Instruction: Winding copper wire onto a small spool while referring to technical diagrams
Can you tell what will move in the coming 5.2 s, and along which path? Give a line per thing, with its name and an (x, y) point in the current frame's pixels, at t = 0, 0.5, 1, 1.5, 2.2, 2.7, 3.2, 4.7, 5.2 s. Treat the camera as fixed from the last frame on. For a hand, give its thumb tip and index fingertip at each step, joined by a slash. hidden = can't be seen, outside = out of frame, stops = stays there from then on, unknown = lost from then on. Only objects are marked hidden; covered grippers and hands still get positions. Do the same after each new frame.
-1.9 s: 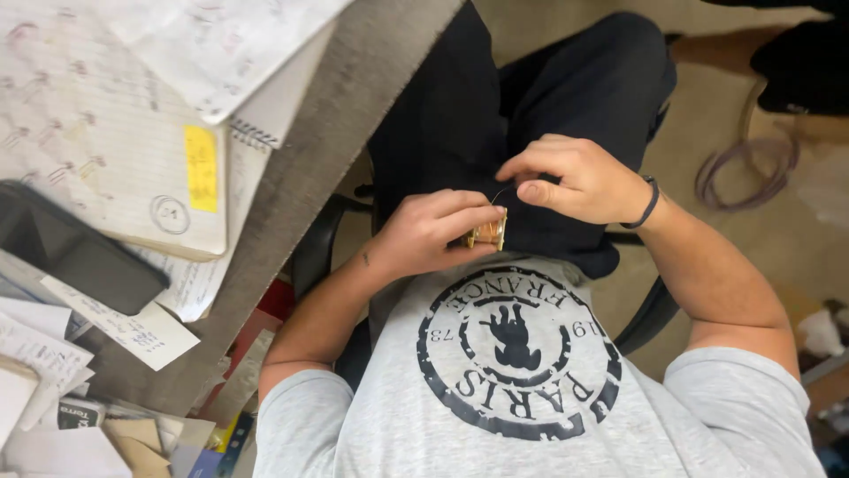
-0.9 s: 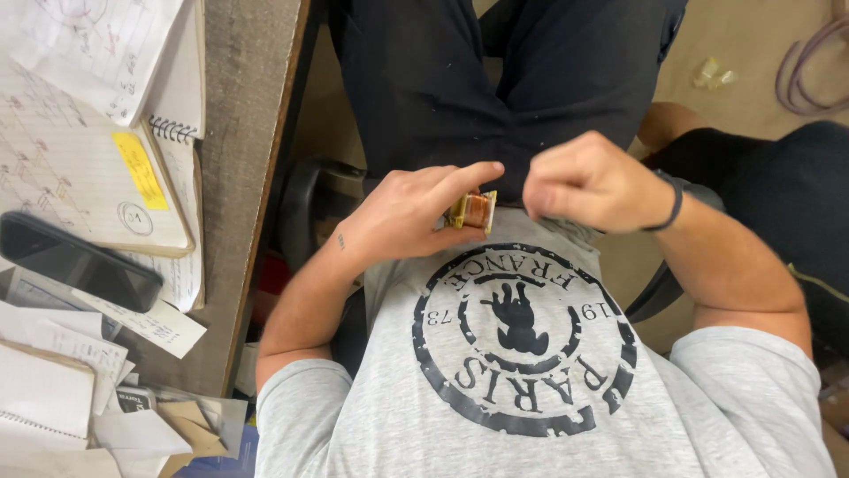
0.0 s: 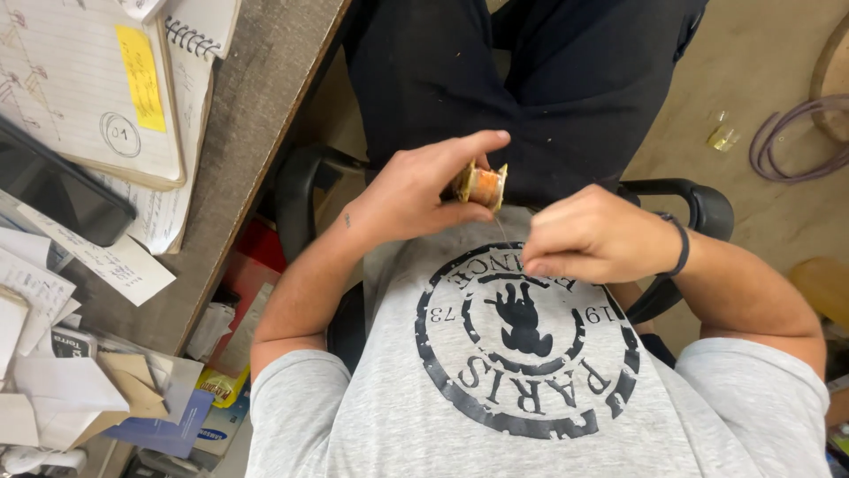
small yellow spool with copper winding: (484, 187) (501, 213) (472, 186) (497, 189) (497, 204) (470, 154) (486, 211) (474, 167) (456, 147)
thin copper wire strand: (505, 236) (527, 191) (546, 139) (535, 203) (526, 184) (500, 218) (514, 184) (513, 161) (492, 208)
strip of clear insulating tape: hidden hidden hidden hidden hidden hidden hidden (482, 157) (461, 128)
left hand: (491, 214)/(499, 132) (503, 233)/(520, 176) (476, 219)/(468, 132) (504, 217)/(521, 140) (505, 224)/(525, 157) (483, 191)/(471, 97) (488, 236)/(508, 164) (486, 195)/(486, 108) (455, 161)/(460, 103)
right hand: (525, 254)/(520, 259) (543, 189)/(521, 173) (591, 125)/(590, 141) (549, 220)/(548, 231) (532, 193)/(508, 160) (512, 228)/(525, 236) (535, 181)/(506, 164) (528, 150)/(532, 158) (518, 246)/(522, 245)

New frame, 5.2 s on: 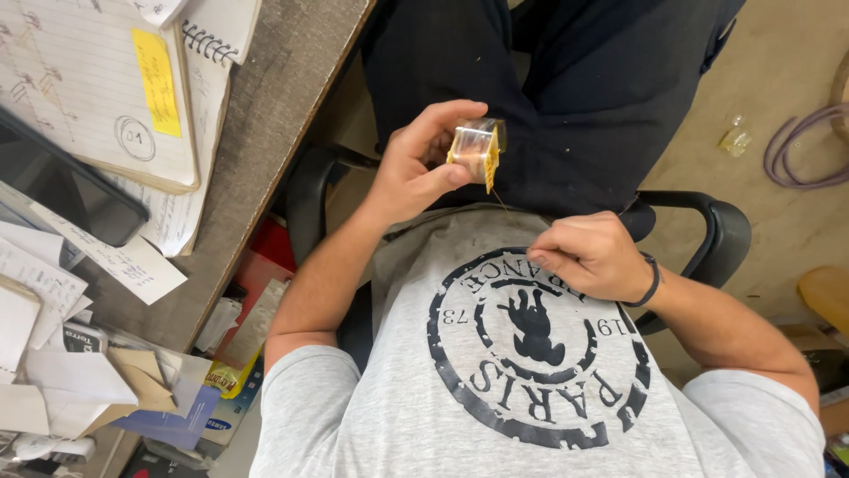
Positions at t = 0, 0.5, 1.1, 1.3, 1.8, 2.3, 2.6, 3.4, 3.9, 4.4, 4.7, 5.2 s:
small yellow spool with copper winding: (474, 154) (458, 135) (493, 212) (494, 187) (446, 103) (538, 182) (554, 191) (519, 201) (506, 176) (472, 205) (483, 172) (442, 174)
thin copper wire strand: (507, 215) (501, 204) (565, 140) (548, 131) (523, 35) (596, 104) (609, 119) (586, 155) (535, 204) hidden hidden hidden
strip of clear insulating tape: (480, 135) (497, 123) (510, 223) (524, 193) (540, 217) hidden hidden hidden hidden hidden hidden hidden
left hand: (472, 170)/(480, 109) (468, 174)/(443, 84) (490, 226)/(514, 164) (500, 218)/(504, 143) (419, 96)/(442, 54) (547, 199)/(552, 165) (557, 205)/(569, 171) (521, 215)/(535, 161) (510, 197)/(526, 139) (472, 213)/(503, 199) (489, 176)/(510, 167) (442, 179)/(464, 159)
right hand: (533, 255)/(536, 254) (530, 283)/(530, 273) (621, 83)/(625, 78) (571, 179)/(560, 129) (571, 227)/(577, 217) (661, 188)/(667, 125) (580, 179)/(584, 147) (630, 122)/(635, 134) (550, 228)/(544, 238) (619, 158)/(599, 115) outside outside

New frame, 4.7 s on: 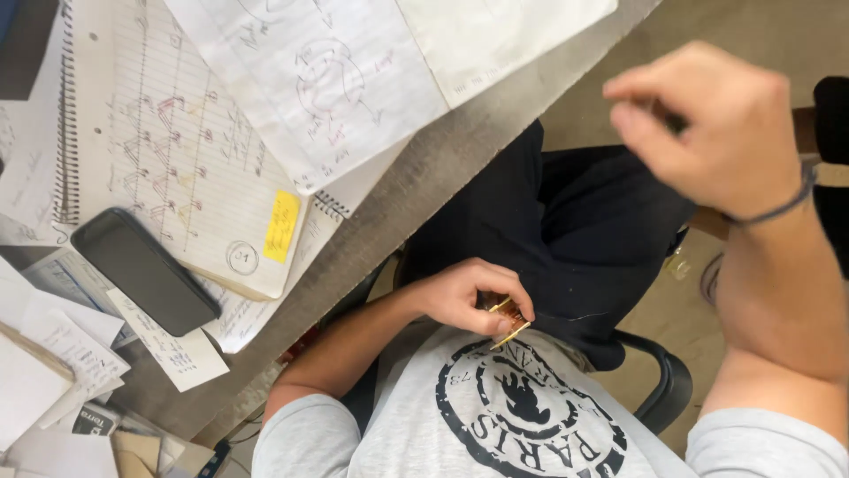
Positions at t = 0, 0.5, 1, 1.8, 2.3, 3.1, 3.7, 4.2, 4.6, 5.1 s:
small yellow spool with copper winding: (508, 320) (471, 311) (475, 303) (481, 303) (489, 266) (550, 298) (551, 338) (530, 364) (518, 316) (533, 355)
thin copper wire strand: hidden hidden hidden hidden (545, 268) (550, 319) (567, 356) (540, 356) (521, 356) (550, 330)
left hand: (514, 326)/(528, 318) (471, 315)/(489, 302) (476, 311)/(492, 295) (484, 312)/(498, 295) (495, 284)/(500, 237) (539, 299)/(551, 251) (548, 347)/(576, 310) (530, 373)/(549, 334) (516, 327)/(525, 283) (534, 363)/(554, 333)
right hand: (616, 98)/(619, 100) outside/(577, 11) (526, 38)/(557, 30) (550, 11)/(586, 28) (530, 141)/(525, 120) (575, 357)/(580, 366) (575, 386)/(566, 389) (581, 355)/(565, 303) (538, 385)/(533, 391) (562, 344)/(548, 347)

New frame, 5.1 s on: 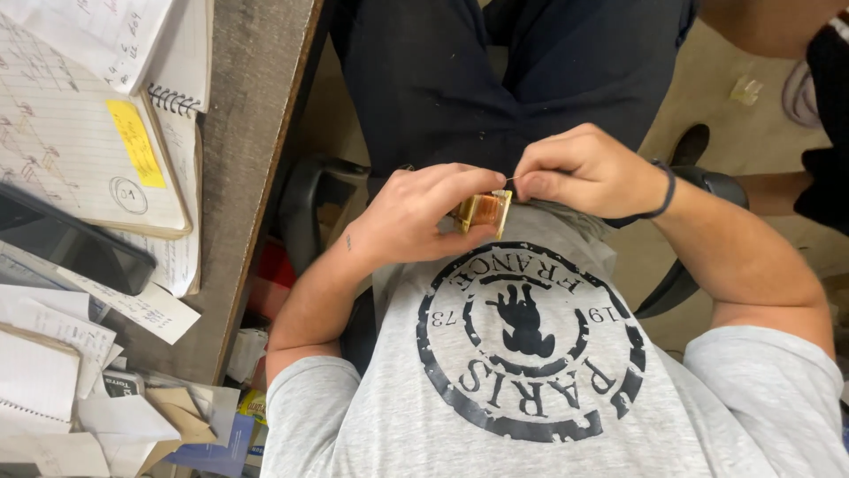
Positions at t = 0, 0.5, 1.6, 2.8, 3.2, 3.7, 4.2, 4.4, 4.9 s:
small yellow spool with copper winding: (487, 211) (482, 217) (486, 194) (489, 213) (478, 179) (490, 212) (463, 196) (482, 209) (439, 157)
thin copper wire strand: (512, 179) hidden (520, 250) hidden (504, 245) (508, 186) (534, 137) stops
left hand: (495, 222)/(500, 174) (486, 233)/(486, 171) (494, 218)/(493, 152) (489, 234)/(495, 172) (482, 202)/(473, 130) (495, 232)/(501, 171) (472, 207)/(458, 135) (487, 226)/(492, 160) (445, 165)/(431, 100)
right hand: (528, 191)/(516, 201) (577, 153)/(565, 106) (543, 273)/(527, 282) (553, 200)/(516, 143) (530, 278)/(522, 281) (520, 179)/(506, 179) (577, 109)/(581, 118) (545, 172)/(516, 120) (545, 186)/(563, 189)

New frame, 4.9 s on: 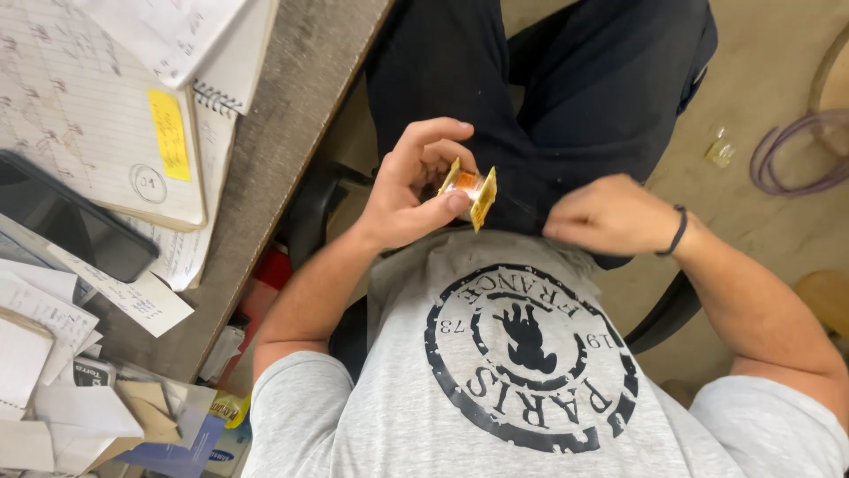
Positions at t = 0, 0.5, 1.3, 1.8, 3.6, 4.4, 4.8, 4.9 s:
small yellow spool with copper winding: (468, 190) (473, 178) (458, 179) (467, 174) (465, 166) (517, 208) (521, 200) (503, 167)
thin copper wire strand: (551, 174) (557, 171) (535, 158) (543, 160) (538, 162) (635, 183) (541, 248) (509, 218)
left hand: (474, 198)/(469, 137) (483, 180)/(500, 167) (460, 185)/(482, 168) (472, 179)/(488, 164) (476, 177)/(490, 141) (523, 233)/(540, 170) (518, 224)/(532, 177) (509, 196)/(516, 143)
right hand: (552, 225)/(567, 229) outside outside outside outside (510, 252)/(512, 177) (540, 271)/(544, 275) (529, 289)/(533, 291)

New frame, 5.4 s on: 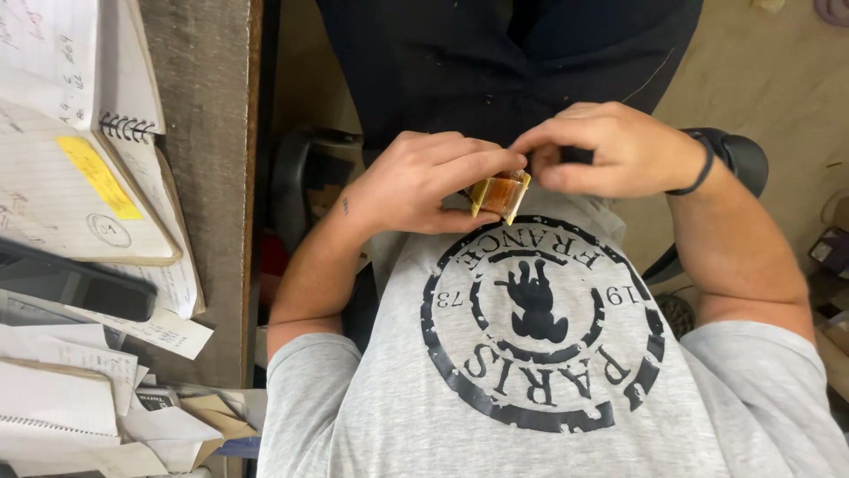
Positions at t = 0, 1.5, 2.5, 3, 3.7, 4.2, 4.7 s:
small yellow spool with copper winding: (500, 194) (473, 202) (436, 137) (477, 183) (461, 179) (465, 187) (432, 155)
thin copper wire strand: (529, 162) (508, 166) (490, 204) (510, 147) (492, 143) (492, 170) (493, 192)
left hand: (503, 204)/(518, 160) (482, 217)/(487, 160) (445, 167)/(435, 92) (489, 202)/(488, 132) (472, 197)/(472, 127) (474, 206)/(478, 138) (444, 179)/(450, 106)
right hand: (549, 171)/(525, 149) (516, 154)/(512, 159) (523, 227)/(542, 228) (524, 149)/(517, 166) (511, 134)/(502, 155) (556, 153)/(519, 79) (519, 207)/(537, 202)

